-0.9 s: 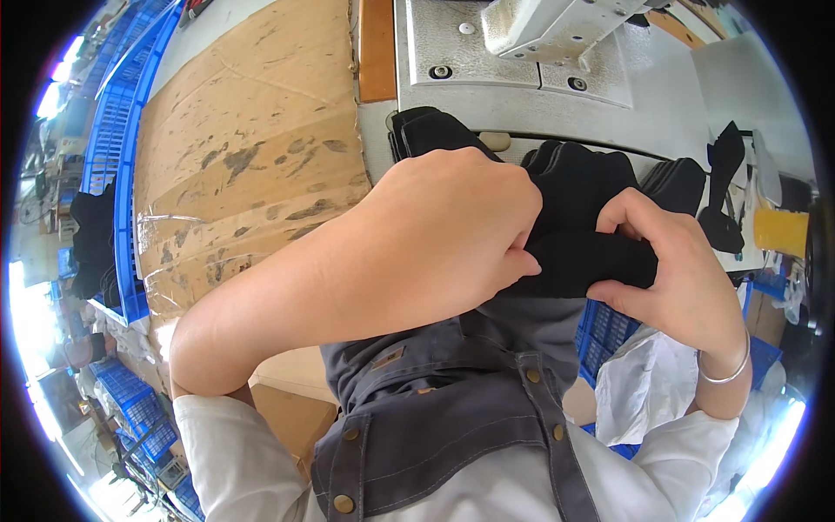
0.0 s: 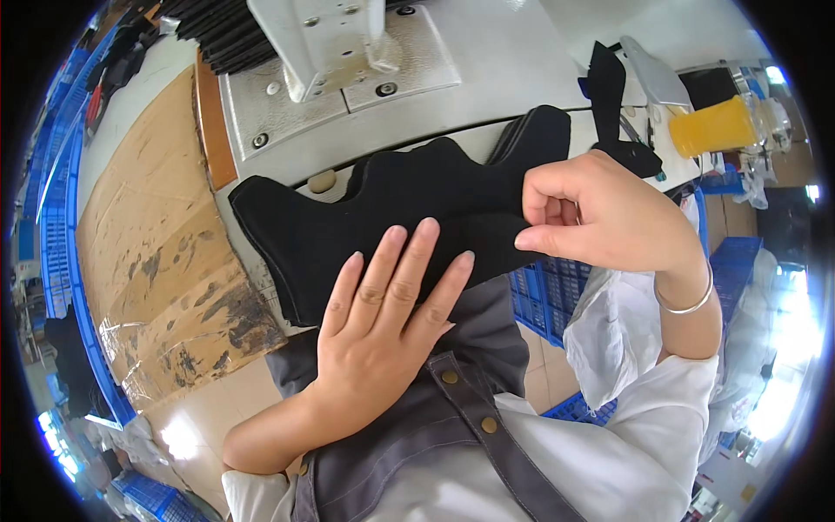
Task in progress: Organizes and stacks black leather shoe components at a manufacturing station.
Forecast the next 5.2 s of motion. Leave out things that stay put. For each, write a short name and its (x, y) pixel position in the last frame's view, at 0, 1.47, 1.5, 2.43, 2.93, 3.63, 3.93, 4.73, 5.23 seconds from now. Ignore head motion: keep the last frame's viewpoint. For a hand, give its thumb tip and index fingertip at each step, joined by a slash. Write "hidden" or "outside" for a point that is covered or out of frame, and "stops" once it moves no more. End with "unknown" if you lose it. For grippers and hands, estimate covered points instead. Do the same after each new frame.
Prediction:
thick stack of black leather shoe pieces: (228, 29) (228, 29) (228, 29) (228, 29) outside outside outside (209, 13) hidden
left hand: (438, 321)/(458, 257) (424, 298)/(365, 220) (430, 298)/(373, 215) unknown
right hand: (524, 246)/(552, 230) (525, 258)/(503, 196) (525, 253)/(505, 195) (444, 246)/(418, 192) outside (375, 23)/outside unknown

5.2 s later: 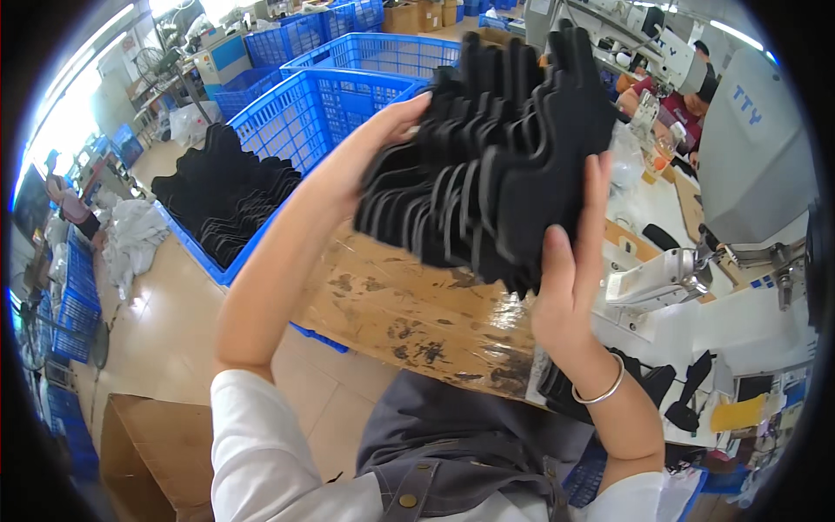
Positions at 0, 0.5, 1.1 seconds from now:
thick stack of black leather shoe pieces: (489, 163) (405, 242) (223, 152)
left hand: (429, 104)/(456, 121) (394, 254)/(389, 203) (207, 138)/(225, 134)
right hand: (547, 231)/(595, 165) (493, 277)/(487, 259) (270, 161)/(290, 158)

